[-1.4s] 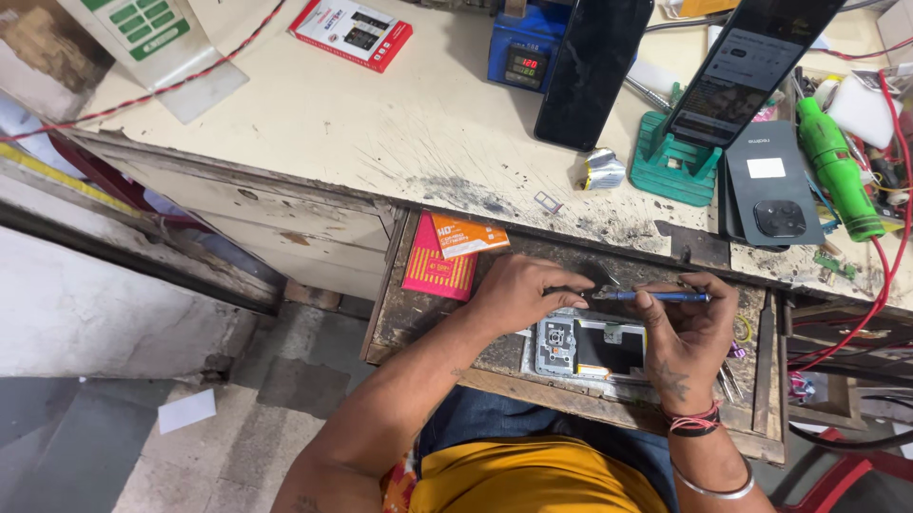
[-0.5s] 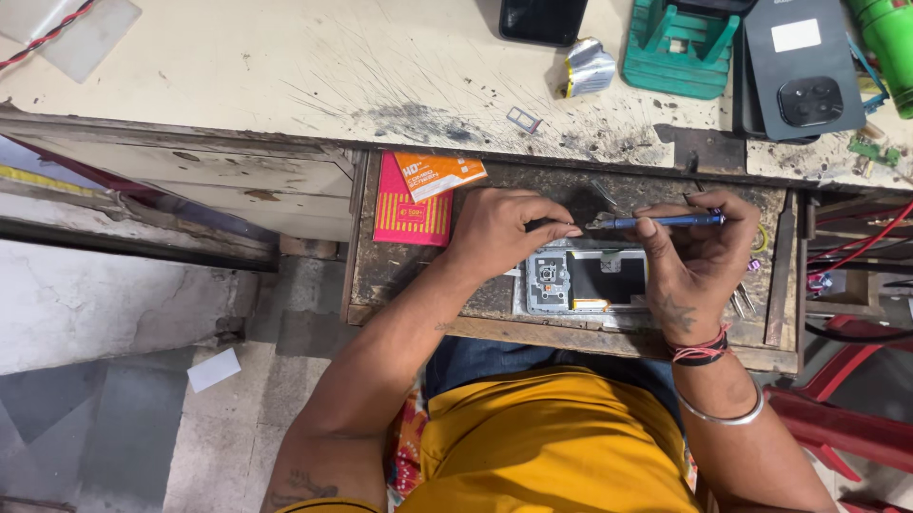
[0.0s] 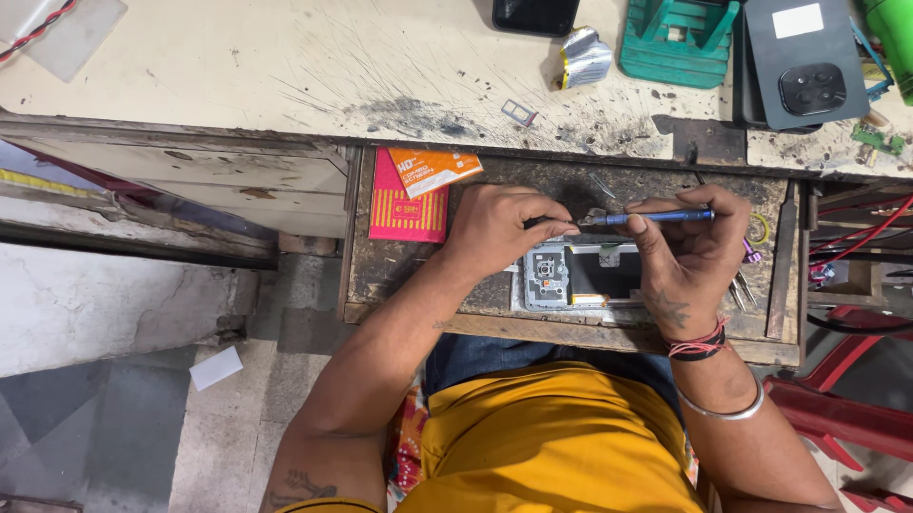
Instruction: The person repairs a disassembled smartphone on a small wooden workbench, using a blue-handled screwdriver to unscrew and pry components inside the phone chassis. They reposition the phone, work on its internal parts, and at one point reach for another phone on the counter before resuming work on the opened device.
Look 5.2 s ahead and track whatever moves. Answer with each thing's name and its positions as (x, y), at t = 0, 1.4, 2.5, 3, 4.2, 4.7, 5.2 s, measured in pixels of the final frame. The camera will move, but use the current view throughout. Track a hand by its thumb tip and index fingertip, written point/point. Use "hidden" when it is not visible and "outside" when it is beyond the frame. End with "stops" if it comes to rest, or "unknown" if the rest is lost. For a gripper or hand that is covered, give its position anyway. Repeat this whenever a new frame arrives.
blue-handled screwdriver: (649, 217) (753, 256) (614, 307) (589, 310) hidden hidden (710, 211)
left hand: (574, 231)/(564, 216) (561, 232)/(572, 229) (575, 266)/(578, 260) (574, 263)/(579, 260) (562, 249)/(577, 252) (565, 248)/(576, 244) (568, 249)/(574, 244)
right hand: (634, 218)/(685, 203) (728, 249)/(812, 242) (595, 311)/(635, 275) (576, 314)/(591, 286) (562, 314)/(551, 285) (566, 308)/(551, 277) (690, 203)/(692, 197)

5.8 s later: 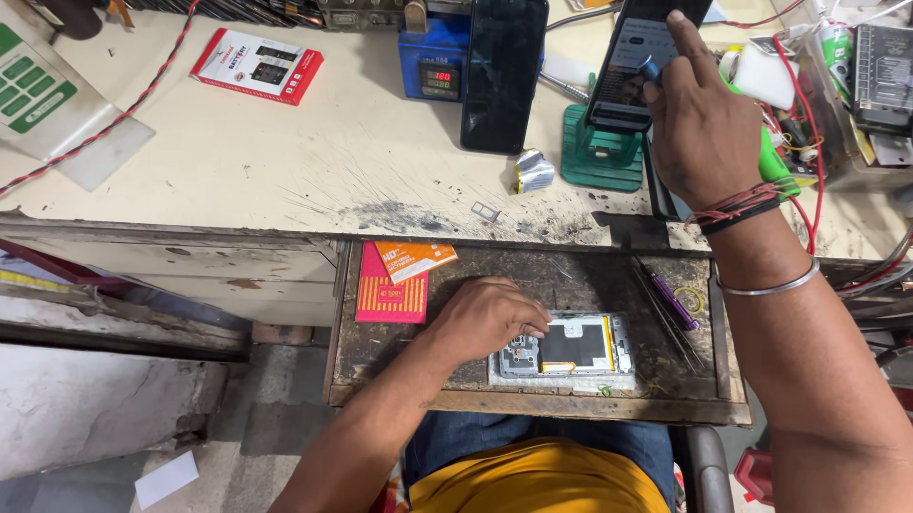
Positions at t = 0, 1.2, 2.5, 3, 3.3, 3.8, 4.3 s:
blue-handled screwdriver: (649, 71) (596, 332) (600, 341) (594, 362) (564, 373) hidden hidden
left hand: (535, 325)/(541, 327) (541, 324)/(540, 311) (543, 336)/(553, 302) (548, 352)/(553, 312) (550, 349)/(550, 318) stops
right hand: (653, 88)/(676, 89) (578, 329)/(589, 329) (582, 333)/(591, 337) (591, 368)/(642, 337) (552, 381)/(581, 349) (531, 392)/(533, 374) (532, 387)/(523, 361)

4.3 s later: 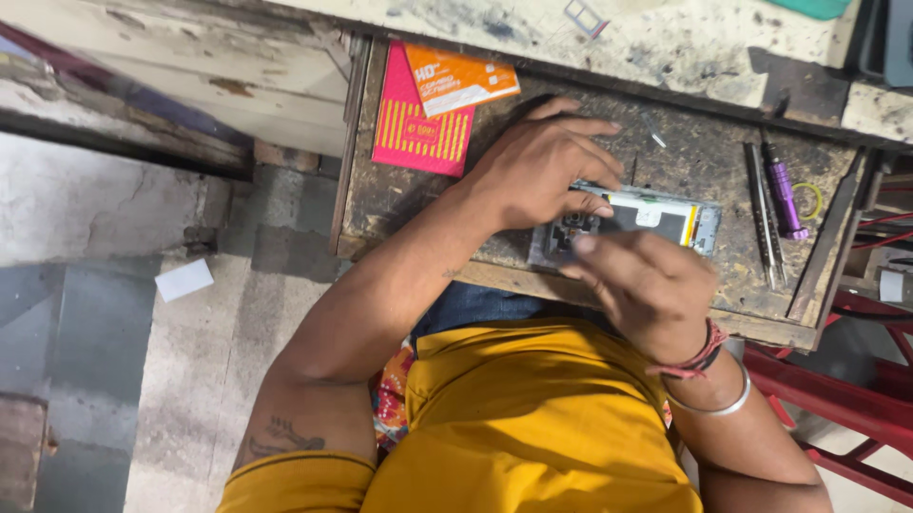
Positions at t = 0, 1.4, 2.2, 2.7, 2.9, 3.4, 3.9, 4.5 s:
blue-handled screwdriver: hidden hidden outside (765, 106) (735, 153) (716, 154) (714, 159) (704, 168)
opened smartphone chassis: (638, 222) (639, 223) (618, 229) (626, 229) stops
left hand: (606, 218)/(609, 190) (597, 210)/(606, 186) (605, 209)/(597, 180) (621, 162)/(621, 119) (626, 183)/(635, 130) (615, 178)/(620, 146) (614, 171)/(616, 152) (614, 169)/(616, 150)
right hand: (577, 269)/(580, 239) (570, 258)/(578, 226) outside (745, 92)/(836, 85) (727, 138)/(800, 135) (709, 143)/(772, 138) (697, 147)/(766, 147) (690, 159)/(762, 160)

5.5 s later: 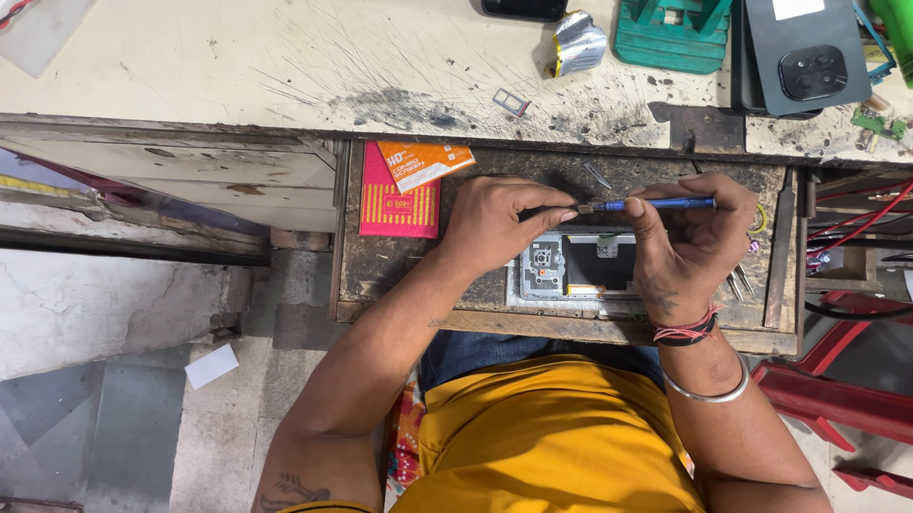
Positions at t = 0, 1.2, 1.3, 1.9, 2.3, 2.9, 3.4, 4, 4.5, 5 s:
blue-handled screwdriver: (646, 205) (642, 227) (635, 234) (628, 273) (598, 255) hidden hidden hidden hidden hidden
opened smartphone chassis: (589, 266) (587, 264) (588, 265) (592, 263) (575, 271) (597, 253) (601, 248) (603, 252) stops
left hand: (573, 219)/(571, 200) (563, 221)/(568, 209) (562, 228)/(566, 216) (563, 236)/(569, 227) (560, 237)/(567, 227) (566, 239)/(569, 227) (560, 236)/(566, 227) (553, 233)/(563, 224) (558, 242)/(557, 226) (558, 240)/(562, 229)
right hand: (631, 200)/(690, 192) (620, 228)/(679, 194) (615, 235)/(670, 199) (610, 275)/(655, 239) (575, 261)/(612, 225) (573, 278)/(557, 266) (551, 277)/(537, 257) (555, 281)/(533, 256) (553, 286)/(520, 257) (546, 284)/(539, 248)

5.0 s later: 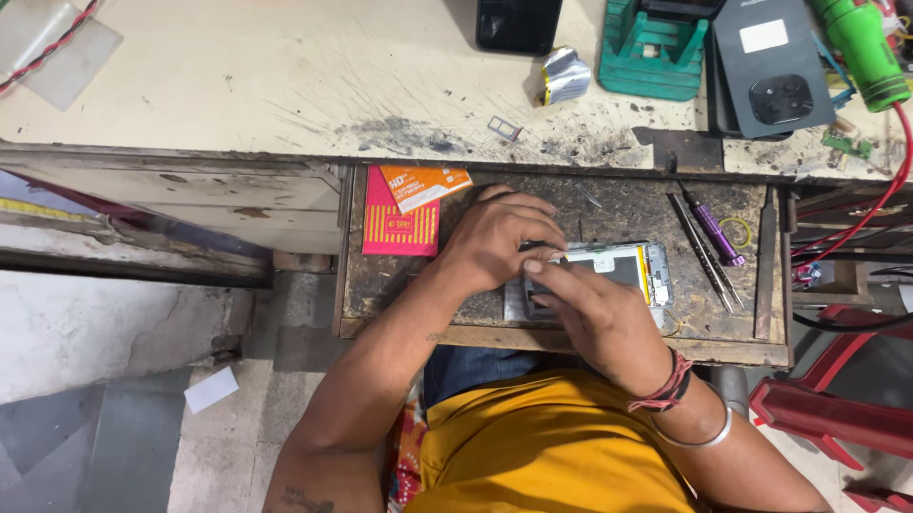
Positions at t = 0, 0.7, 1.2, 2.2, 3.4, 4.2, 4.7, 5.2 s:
blue-handled screwdriver: hidden (640, 256) (634, 261) (747, 265) (726, 265) (725, 263) (636, 167) (537, 93)
opened smartphone chassis: (602, 269) (583, 285) (581, 287) (596, 284) (595, 284) (592, 281) (586, 281) (576, 281)
left hand: (554, 259)/(557, 248) (561, 252)/(564, 242) (562, 255)/(565, 245) (567, 299)/(580, 261) (565, 292)/(575, 263) (566, 288)/(577, 264) (567, 285)/(579, 255) (568, 287)/(573, 253)
right hand: (544, 301)/(535, 266) (614, 257)/(675, 254) (609, 261)/(669, 255) (715, 259)/(789, 242) (699, 267)/(735, 235) (699, 258)/(740, 225) (613, 164)/(681, 152) (525, 87)/(564, 79)

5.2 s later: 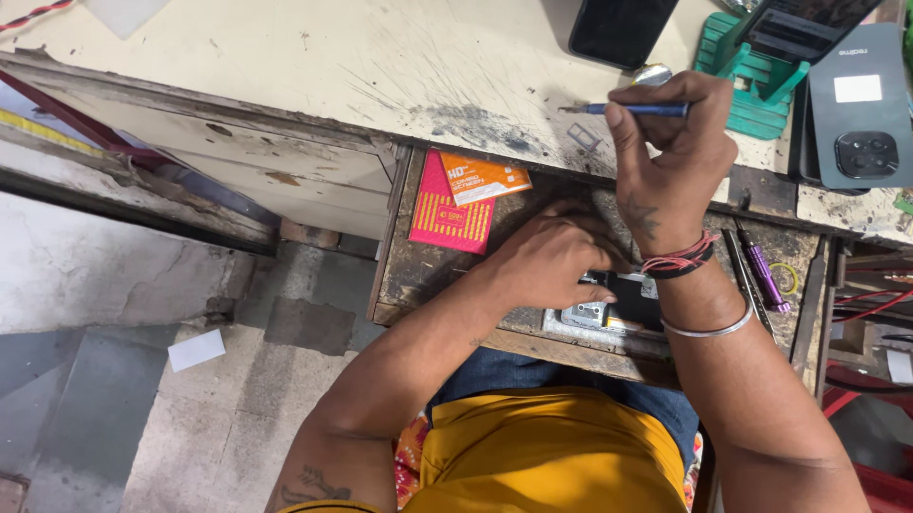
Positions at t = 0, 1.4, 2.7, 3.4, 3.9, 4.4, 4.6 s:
blue-handled screwdriver: (628, 108) (722, 201) (687, 274) stops
left hand: (608, 308)/(617, 274) (629, 270)/(636, 233) (609, 257)/(614, 245) (608, 259)/(616, 250) stops
right hand: (615, 101)/(661, 99) (721, 198)/(779, 203) (682, 272)/(728, 274) stops

